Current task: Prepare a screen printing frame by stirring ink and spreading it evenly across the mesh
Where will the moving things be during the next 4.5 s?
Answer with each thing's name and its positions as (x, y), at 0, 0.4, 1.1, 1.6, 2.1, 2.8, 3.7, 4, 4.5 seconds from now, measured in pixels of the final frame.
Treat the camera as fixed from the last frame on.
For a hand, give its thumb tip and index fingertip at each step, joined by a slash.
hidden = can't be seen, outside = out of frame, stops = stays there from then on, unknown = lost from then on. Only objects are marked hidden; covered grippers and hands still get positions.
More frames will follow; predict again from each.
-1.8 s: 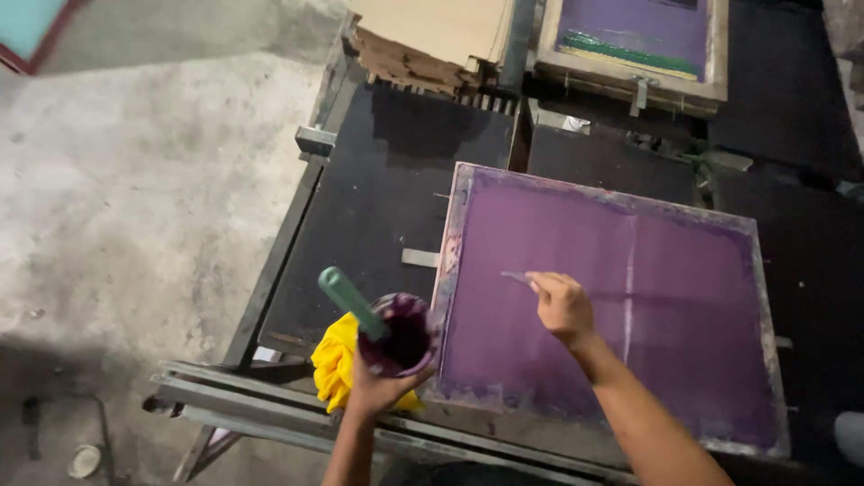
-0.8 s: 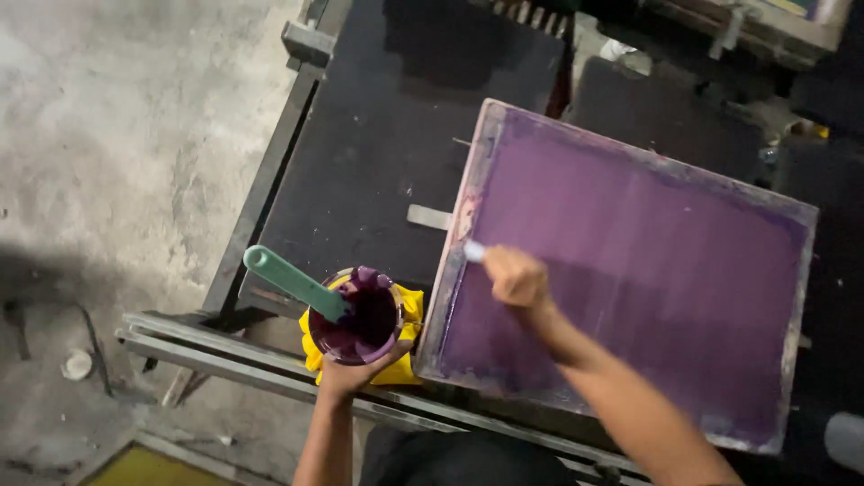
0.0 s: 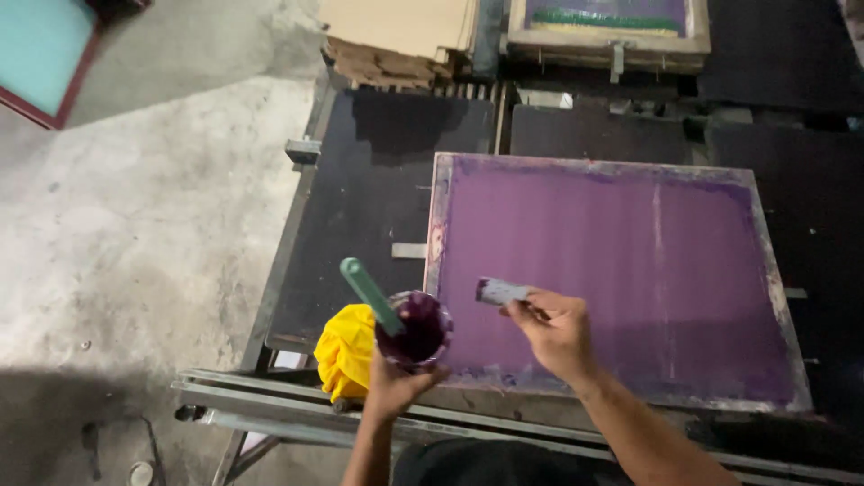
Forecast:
cup of purple ink with green spatula: (413, 332) (459, 337) (453, 338) (415, 324) (403, 327) (391, 332) (373, 352) (374, 346) (386, 348)
small white scraper card: (502, 292) (516, 304) (490, 308) (513, 243) (505, 155) (485, 342) (517, 163) (510, 229) hidden
left hand: (446, 370)/(411, 317) (482, 383)/(444, 318) (476, 379)/(441, 317) (449, 353)/(411, 310) (436, 345)/(398, 310) (431, 358)/(409, 325) (417, 375)/(382, 332) (420, 373)/(405, 349) (434, 379)/(429, 346)
right hand: (507, 309)/(502, 309) (515, 317)/(510, 299) (514, 316)/(496, 303) (540, 248)/(523, 242) (516, 158)/(509, 156) (500, 343)/(499, 354) (528, 168)/(525, 169) (528, 233)/(531, 237) (541, 325)/(543, 332)

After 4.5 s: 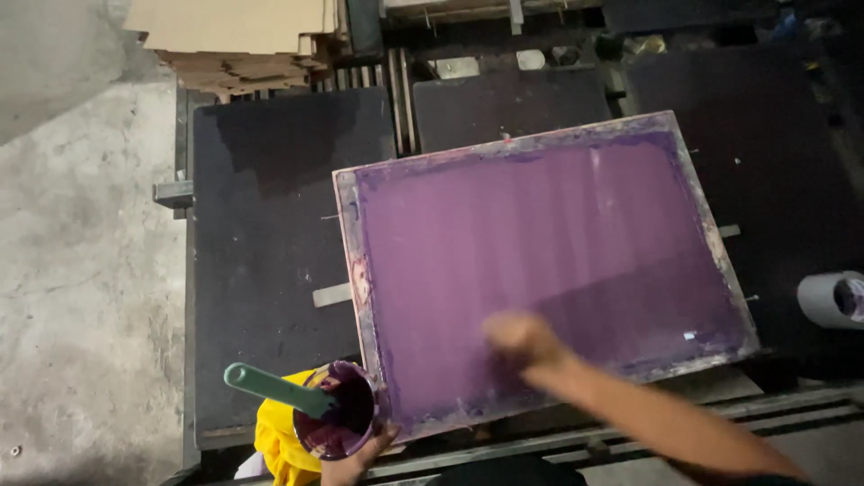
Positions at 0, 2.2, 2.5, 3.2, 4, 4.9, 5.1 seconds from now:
cup of purple ink with green spatula: (335, 410) hidden (384, 350) (220, 325) (193, 317) stops
small white scraper card: hidden (568, 346) (584, 167) (632, 373) (745, 480) (744, 393) (697, 377)
right hand: (496, 339)/(500, 347) (587, 348)/(577, 349) (603, 165)/(590, 170) (659, 382)/(642, 370) outside (750, 389)/(756, 393) (706, 387)/(708, 377)

